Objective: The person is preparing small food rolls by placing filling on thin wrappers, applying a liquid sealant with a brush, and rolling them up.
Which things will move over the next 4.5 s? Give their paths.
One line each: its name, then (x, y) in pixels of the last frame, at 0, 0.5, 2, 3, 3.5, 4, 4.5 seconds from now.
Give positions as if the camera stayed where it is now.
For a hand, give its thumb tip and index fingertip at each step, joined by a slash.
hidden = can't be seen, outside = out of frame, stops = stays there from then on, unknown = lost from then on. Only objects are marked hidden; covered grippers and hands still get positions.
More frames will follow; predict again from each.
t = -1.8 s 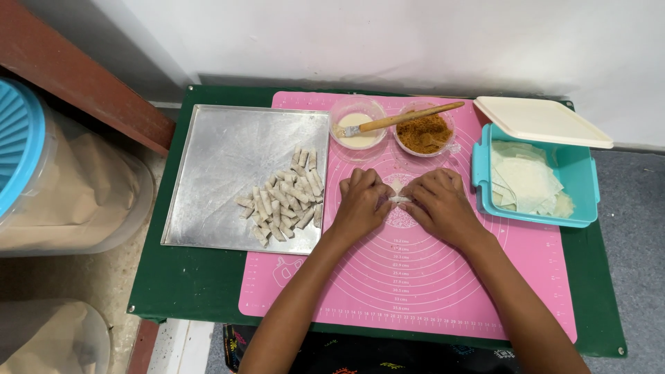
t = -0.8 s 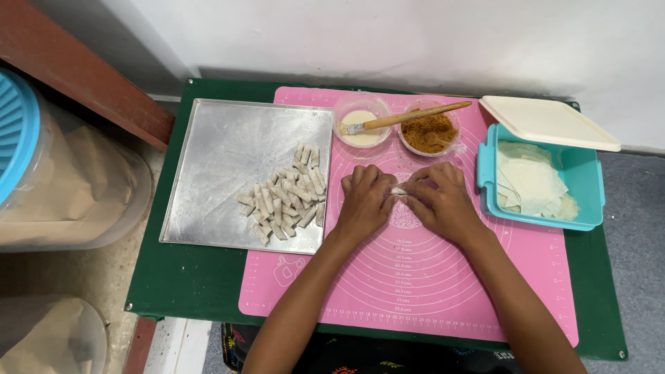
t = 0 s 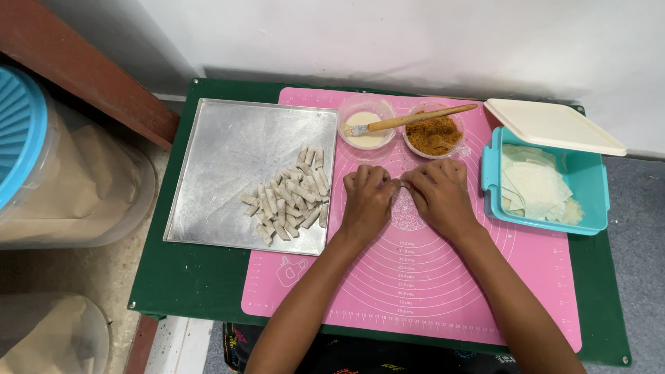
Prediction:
small rolled white wrapper: (401, 183) (401, 176) (315, 192) hidden hidden hidden hidden
left hand: (394, 189)/(395, 189) (385, 187)/(389, 181) (308, 209)/(289, 198) (510, 201)/(516, 198) (507, 192)/(500, 192) (509, 197)/(505, 196) (523, 190)/(516, 190)
right hand: (408, 185)/(403, 177) (407, 180)/(408, 180) (318, 191)/(315, 186) (559, 201)/(563, 199) (538, 203)/(545, 196) (537, 208)/(545, 195) (554, 203)/(549, 199)

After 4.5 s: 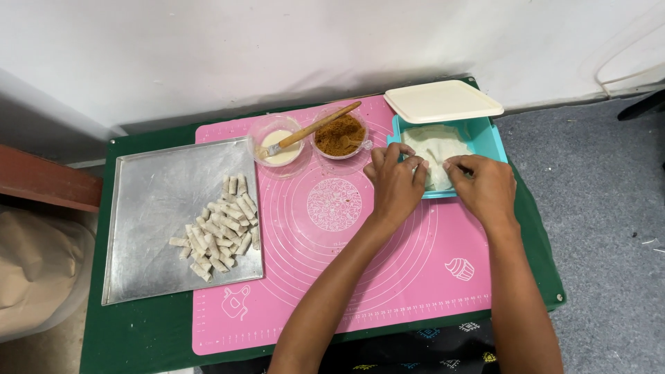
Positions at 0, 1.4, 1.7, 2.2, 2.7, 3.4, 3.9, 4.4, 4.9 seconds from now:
thin triangular white wrapper: (436, 172) (333, 209) (332, 210) (333, 209) (336, 214) stops
left hand: (424, 167)/(420, 168) (315, 227)/(313, 221) (320, 220)/(307, 228) (323, 231)/(323, 210) (318, 197)/(321, 189) (328, 163)/(332, 164) stops
right hand: (453, 171)/(449, 168) (346, 217)/(339, 213) (341, 225)/(343, 218) (339, 226)/(337, 210) (366, 158)/(374, 149) (371, 137)/(374, 132) (363, 148)/(366, 144) (365, 155)/(369, 149) (365, 159)/(367, 152)

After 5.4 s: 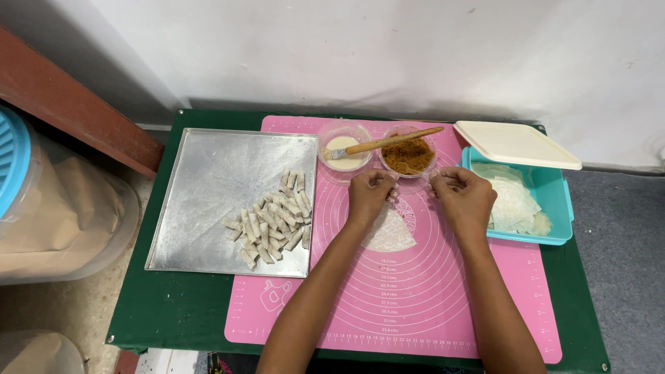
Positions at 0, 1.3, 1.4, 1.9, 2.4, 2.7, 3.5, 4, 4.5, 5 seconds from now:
small clear plastic spoon: (424, 171) (421, 172) (421, 173) (421, 171) (413, 228) (408, 232) (408, 233) (437, 211) (429, 166) (429, 163)
left hand: (396, 178)/(397, 178) (391, 181)/(392, 176) (391, 182)/(393, 177) (376, 191)/(378, 183) (372, 237)/(375, 222) (376, 240)/(375, 227) (370, 241)/(376, 233) (373, 229)/(378, 209) (392, 213)/(395, 174) (391, 207)/(389, 192)
right hand: (439, 184)/(441, 176) (436, 177)/(438, 171) (429, 177)/(432, 172) (441, 176)/(448, 172) (431, 232)/(434, 228) (429, 238)/(432, 233) (426, 239)/(429, 238) (462, 220)/(468, 215) (438, 168)/(442, 165) (431, 163)/(439, 156)

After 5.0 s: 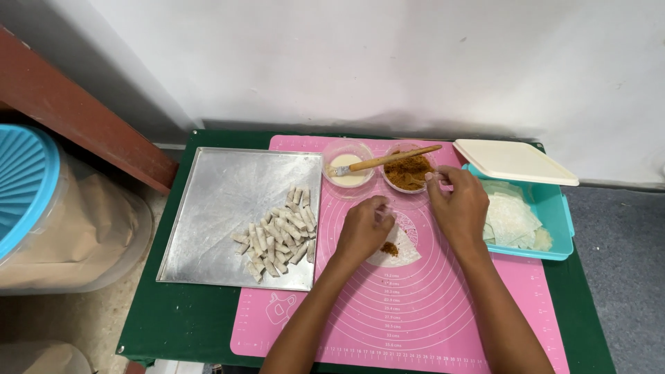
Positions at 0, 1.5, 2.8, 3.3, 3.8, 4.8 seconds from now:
wooden-handled brush: (384, 160) (382, 183) (465, 222) (459, 224) (461, 231) (388, 163)
left hand: (392, 220)/(390, 206) (344, 193)/(342, 195) (361, 221)/(365, 218) (377, 236)/(371, 233) (378, 236)/(372, 232) (345, 215)/(339, 189)
right hand: (430, 178)/(437, 172) (399, 196)/(397, 190) (500, 225)/(494, 221) (488, 228)/(485, 224) (491, 233)/(486, 229) (416, 154)/(411, 158)

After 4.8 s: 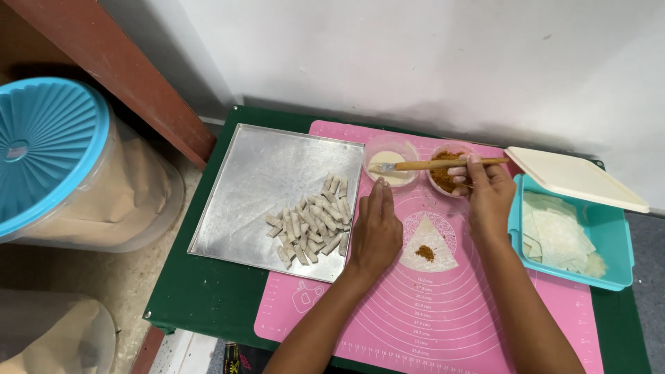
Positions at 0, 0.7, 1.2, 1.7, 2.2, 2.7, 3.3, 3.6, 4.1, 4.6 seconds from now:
left hand: (389, 214)/(387, 186) (397, 212)/(401, 197) (407, 238)/(411, 232) (404, 232)/(406, 227) (422, 257)/(421, 248) (428, 265)/(425, 249) (429, 265)/(422, 251) (428, 269)/(422, 251) (426, 274)/(425, 252) (425, 274)/(425, 251)
right hand: (473, 159)/(465, 162) (472, 191)/(475, 188) (399, 265)/(411, 259) (401, 262)/(408, 259) (441, 263)/(447, 264) (457, 257)/(467, 258) (442, 260)/(448, 252) (438, 269)/(445, 264) (443, 257)/(441, 255) (441, 266)/(443, 252)

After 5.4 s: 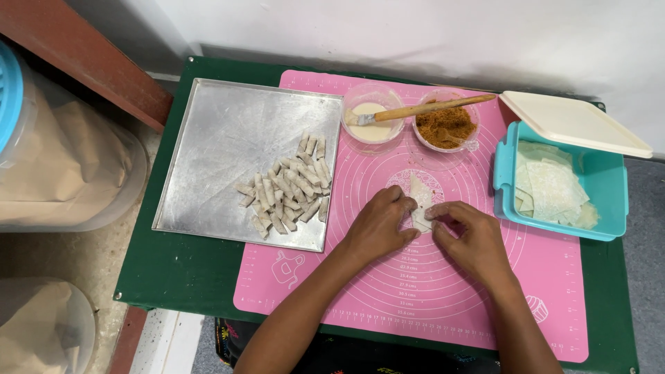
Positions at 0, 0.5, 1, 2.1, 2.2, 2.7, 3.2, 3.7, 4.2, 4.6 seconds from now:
left hand: (411, 235)/(411, 212) (412, 235)/(412, 212) (414, 238)/(413, 224) (420, 239)/(415, 229) (420, 239)/(418, 226) (420, 236)/(417, 227) (414, 223)/(410, 225) (413, 222)/(406, 226) (417, 232)/(414, 226) (419, 226)/(410, 221)

